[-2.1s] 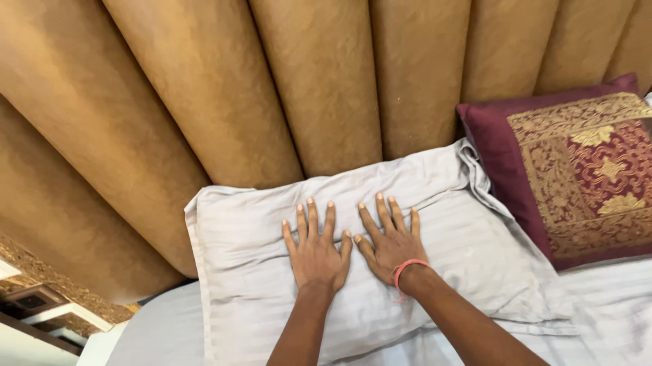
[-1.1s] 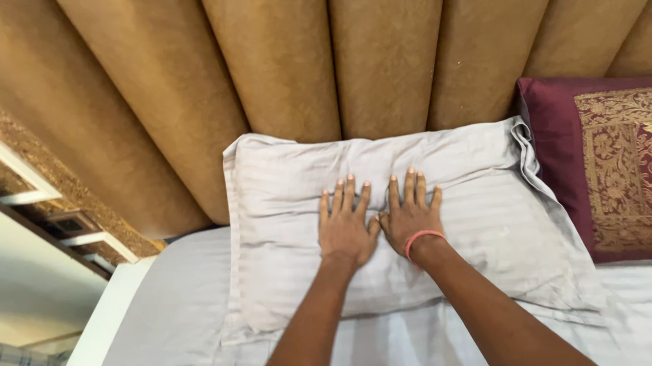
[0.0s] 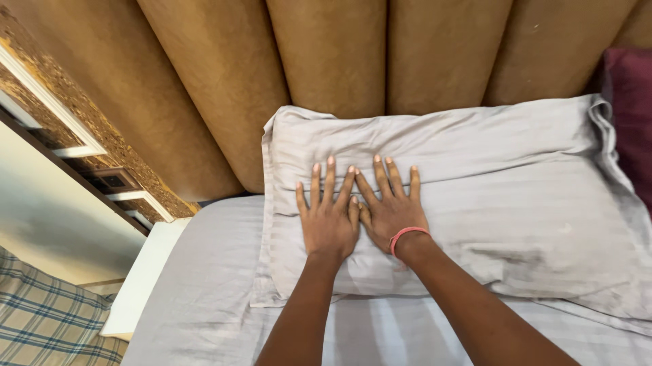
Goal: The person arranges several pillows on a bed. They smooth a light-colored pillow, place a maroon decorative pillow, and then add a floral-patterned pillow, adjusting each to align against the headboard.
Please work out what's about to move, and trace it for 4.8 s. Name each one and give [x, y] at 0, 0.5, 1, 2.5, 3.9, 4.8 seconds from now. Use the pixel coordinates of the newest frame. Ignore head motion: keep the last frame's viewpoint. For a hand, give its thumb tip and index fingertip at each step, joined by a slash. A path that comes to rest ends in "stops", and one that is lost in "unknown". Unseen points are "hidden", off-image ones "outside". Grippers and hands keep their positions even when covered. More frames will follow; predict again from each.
left hand: [355, 198]/[352, 166] [431, 204]/[416, 172] [497, 196]/[485, 160] outside outside outside
right hand: [358, 206]/[358, 171] [434, 214]/[426, 183] [497, 208]/[498, 172] outside outside outside

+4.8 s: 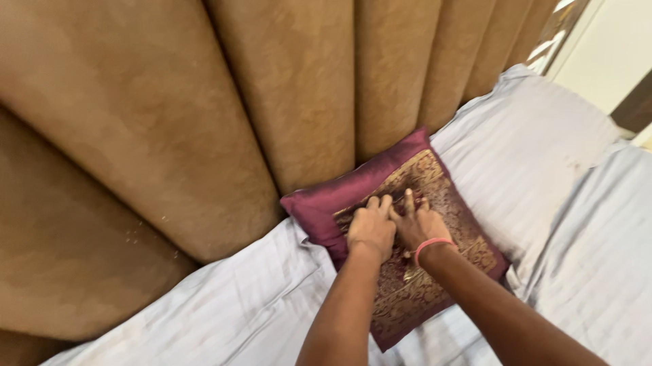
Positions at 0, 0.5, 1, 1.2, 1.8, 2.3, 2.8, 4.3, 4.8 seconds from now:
light grey striped pillow: [522, 168] [522, 168] [522, 168] [522, 168] [522, 168] [530, 157] [535, 148] outside [515, 212]
left hand: [386, 241]/[380, 229] [392, 237]/[386, 218] [409, 222]/[388, 216] [391, 215]/[382, 212] [401, 218]/[384, 208] [563, 226]/[492, 190] [586, 231]/[507, 188] unknown
right hand: [408, 254]/[391, 202] [405, 260]/[389, 200] [429, 247]/[407, 208] [459, 238]/[421, 208] [495, 185]/[495, 158] [533, 172]/[598, 174] [552, 147]/[565, 172] unknown

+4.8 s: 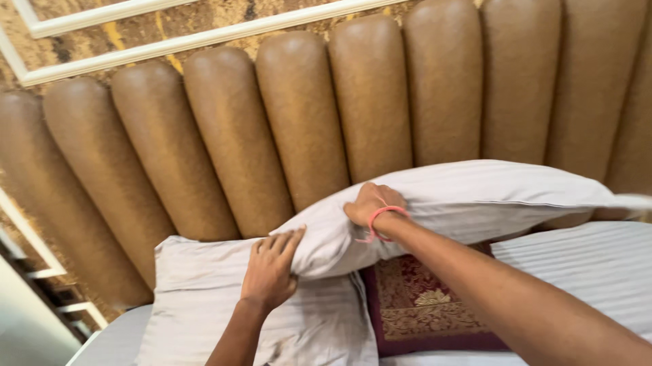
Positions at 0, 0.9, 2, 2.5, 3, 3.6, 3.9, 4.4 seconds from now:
light grey striped pillow: [448, 208] [415, 279] [415, 271] [291, 284] [277, 295] [262, 278] stops
left hand: [290, 275]/[301, 228] [342, 261]/[307, 241] [307, 248]/[281, 253] [168, 251]/[148, 262] [166, 308]/[123, 324] [315, 240]/[298, 225] [420, 264]/[416, 242] [531, 335]/[521, 315]
right hand: [349, 209]/[366, 212] [423, 243]/[445, 229] [435, 223]/[447, 218] [373, 227]/[394, 225] [206, 278]/[231, 242] [336, 247]/[333, 224] [456, 247]/[444, 228] [624, 330]/[586, 315]

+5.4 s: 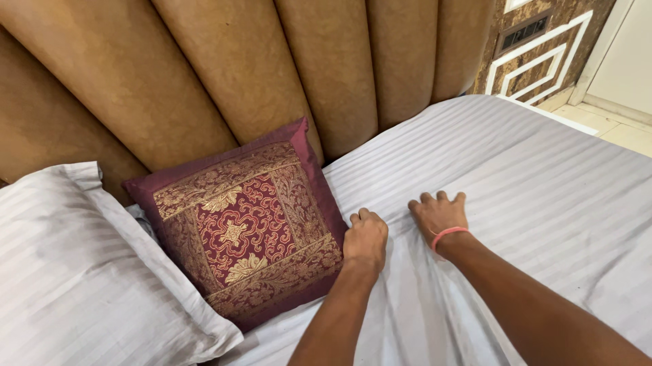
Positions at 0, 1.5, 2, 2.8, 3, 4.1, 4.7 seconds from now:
left hand: [370, 249]/[366, 222] [371, 215]/[372, 203] [372, 205]/[369, 201] [390, 175]/[377, 172] [381, 180]/[381, 172] [382, 164]/[383, 166] [389, 164]/[385, 165]
right hand: [435, 228]/[421, 212] [438, 194]/[431, 186] [437, 191]/[431, 184] [429, 172]/[428, 168] [427, 169]/[425, 166] [421, 164]/[419, 160] [417, 167]/[416, 161]

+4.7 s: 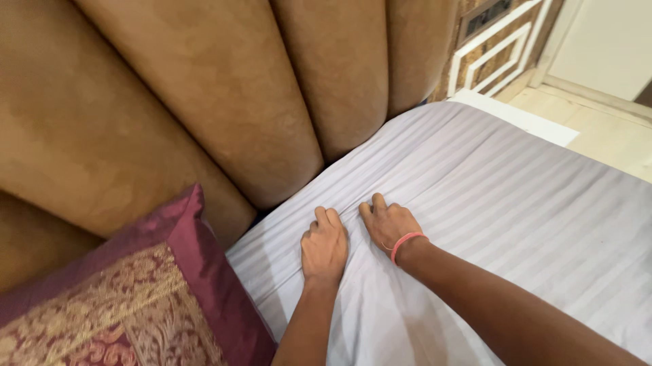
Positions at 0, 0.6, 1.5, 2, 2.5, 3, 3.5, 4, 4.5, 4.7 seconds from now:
left hand: [337, 223]/[332, 226] [326, 259]/[313, 241] [296, 244]/[294, 240] [299, 238]/[293, 240] [294, 230]/[291, 240] [298, 232]/[291, 227] [300, 220]/[290, 218] [286, 221]/[284, 213] [292, 211]/[292, 212] [294, 210]/[292, 213]
right hand: [375, 220]/[374, 210] [372, 217]/[363, 206] [370, 211]/[365, 203] [360, 216]/[348, 206] [347, 210]/[337, 197] [342, 200]/[337, 195] [329, 192]/[327, 187] [312, 202]/[311, 196] [309, 211]/[307, 203] [308, 211]/[307, 203]

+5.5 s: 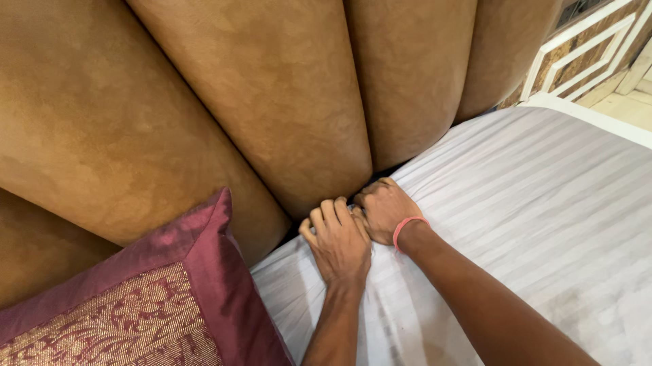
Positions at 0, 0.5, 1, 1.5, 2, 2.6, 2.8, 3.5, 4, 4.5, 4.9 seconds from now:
left hand: [353, 211]/[344, 208] [360, 216]/[360, 205] [371, 208]/[365, 207] [365, 202]/[368, 204] [367, 200]/[367, 198] [401, 260]/[371, 241] [376, 260]/[371, 255] [369, 262]/[366, 247] [372, 271]/[361, 250] [323, 320]/[299, 297] [307, 319]/[305, 301]
right hand: [356, 211]/[363, 210] [403, 177]/[419, 166] [450, 168]/[429, 157] [446, 160]/[451, 151] [428, 171]/[436, 150] [429, 175]/[442, 152] [431, 178]/[441, 152] [384, 264]/[380, 226] [378, 270]/[369, 235] [376, 276]/[368, 237] [376, 296]/[346, 272]

